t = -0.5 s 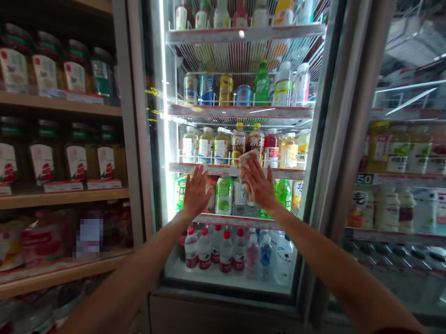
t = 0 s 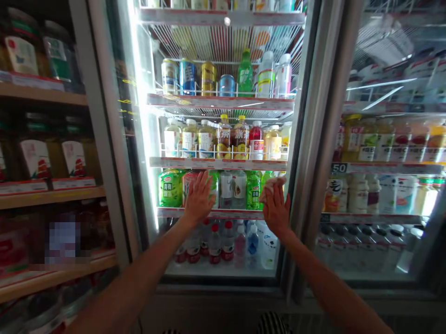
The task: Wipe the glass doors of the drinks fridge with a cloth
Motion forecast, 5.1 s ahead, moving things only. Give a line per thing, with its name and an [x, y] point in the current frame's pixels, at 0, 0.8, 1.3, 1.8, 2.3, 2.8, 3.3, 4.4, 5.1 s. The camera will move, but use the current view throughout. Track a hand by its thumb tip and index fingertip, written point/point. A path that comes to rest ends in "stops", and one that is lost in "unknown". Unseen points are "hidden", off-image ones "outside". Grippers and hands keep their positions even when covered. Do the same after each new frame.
small pale cleaning cloth: [273, 187] [244, 198] [232, 184] [183, 178] [186, 178] [202, 191] [202, 196] hidden [220, 187]
left hand: [214, 194]/[213, 176] [215, 216]/[215, 199] [236, 198]/[234, 183] [204, 193]/[198, 180] [203, 197]/[199, 184] [204, 208]/[206, 197] [195, 208]/[196, 198] unknown
right hand: [266, 195]/[267, 181] [247, 211]/[240, 199] [245, 201]/[248, 184] [255, 193]/[257, 179] stops

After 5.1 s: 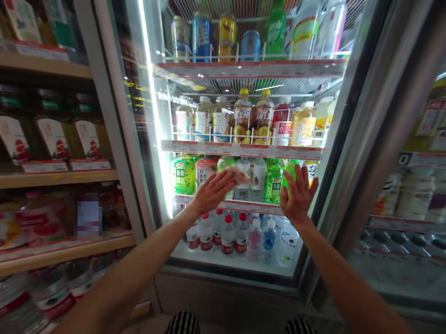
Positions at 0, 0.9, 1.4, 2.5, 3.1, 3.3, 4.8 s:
small pale cleaning cloth: [237, 176] [220, 150] [188, 124] [233, 141] [173, 80] [244, 97] [327, 127]
left hand: [222, 186]/[232, 176] [220, 171]/[223, 155] [208, 154]/[202, 134] [219, 157]/[231, 142] [202, 115]/[191, 87] [241, 134]/[241, 100] [219, 150]/[211, 127]
right hand: [282, 187]/[283, 171] [282, 186]/[283, 172] [283, 186]/[284, 170] [279, 159]/[281, 142] [280, 159]/[282, 141] [270, 147]/[271, 124] [295, 148]/[308, 126]

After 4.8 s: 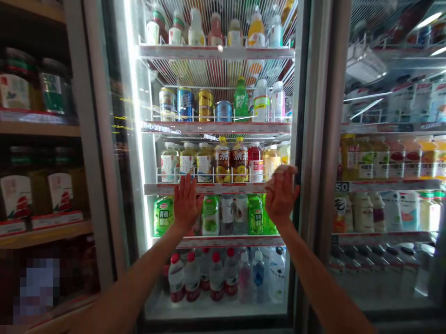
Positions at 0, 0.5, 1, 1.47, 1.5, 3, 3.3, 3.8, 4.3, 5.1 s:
small pale cleaning cloth: [284, 175] [292, 191] [289, 205] [282, 216] [271, 218] [215, 202] [181, 227] [142, 201] [134, 141] [226, 106]
right hand: [265, 190]/[272, 175] [270, 204]/[279, 189] [270, 218]/[278, 204] [263, 230]/[266, 216] [260, 232]/[262, 218] [217, 222]/[208, 209] [192, 237]/[177, 229] [150, 222]/[134, 213] [137, 166]/[126, 153] [218, 126]/[217, 109]

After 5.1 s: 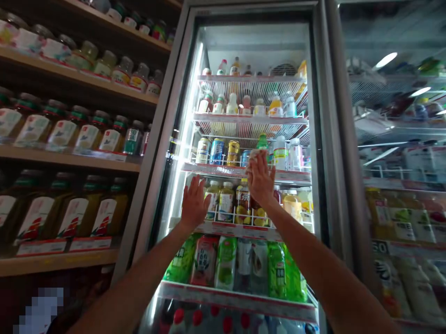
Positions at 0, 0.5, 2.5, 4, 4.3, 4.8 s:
small pale cleaning cloth: [256, 160] [276, 174] [199, 178] [218, 235] [213, 235] [243, 264]
left hand: [210, 195]/[206, 180] [224, 189]/[217, 174] [220, 195]/[216, 178] [212, 249]/[218, 235] [215, 257]/[218, 242] [232, 280]/[241, 266]
right hand: [248, 174]/[248, 161] [274, 189]/[271, 174] [275, 197]/[276, 182] [270, 208]/[271, 192] [269, 211]/[271, 193] [263, 232]/[261, 213]

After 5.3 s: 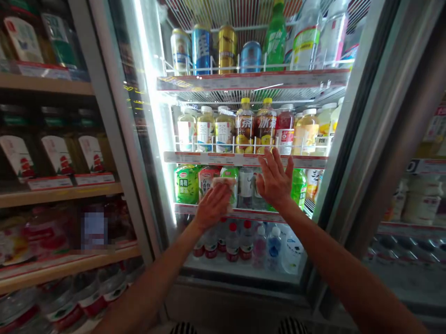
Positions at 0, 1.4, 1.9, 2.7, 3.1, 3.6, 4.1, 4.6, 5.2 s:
small pale cleaning cloth: [223, 188] [180, 201] [187, 212] [201, 204] [203, 218] [231, 236] [273, 193] [261, 239] [336, 198]
left hand: [222, 203]/[227, 191] [194, 215]/[193, 203] [199, 224]/[201, 214] [205, 225]/[203, 208] [191, 230]/[190, 212] [217, 238]/[220, 220] [221, 237]/[222, 218] [226, 236]/[228, 217] [230, 238]/[233, 220]
right hand: [259, 175]/[256, 155] [255, 191]/[250, 174] [254, 191]/[250, 175] [212, 228]/[202, 216] [218, 229]/[206, 221] [243, 245]/[235, 240] [262, 212]/[254, 198] [265, 242]/[253, 237] [299, 218]/[311, 204]

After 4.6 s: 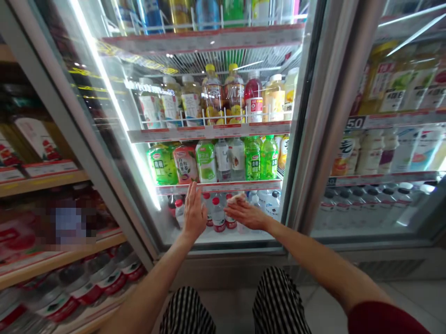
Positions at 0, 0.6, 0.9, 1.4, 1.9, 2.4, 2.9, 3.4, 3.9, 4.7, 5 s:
small pale cleaning cloth: [236, 201] [295, 153] [269, 191] [239, 162] [206, 180] [183, 203] [182, 173] [161, 175] [164, 197] [209, 193] [229, 186]
left hand: [203, 203]/[202, 185] [207, 205]/[207, 188] [203, 205]/[201, 187] [191, 205]/[187, 187] [177, 209]/[173, 192] [166, 209]/[165, 192] [161, 207]/[157, 189] [140, 208]/[135, 190] [144, 203]/[138, 184] [175, 192]/[173, 173] [191, 193]/[191, 173]
right hand: [241, 203]/[228, 200] [268, 178]/[274, 162] [263, 201]/[256, 190] [230, 189]/[220, 177] [207, 199]/[194, 192] [188, 208]/[173, 204] [184, 196]/[169, 189] [164, 198]/[148, 191] [169, 203]/[155, 197] [214, 200]/[201, 196] [232, 195]/[219, 188]

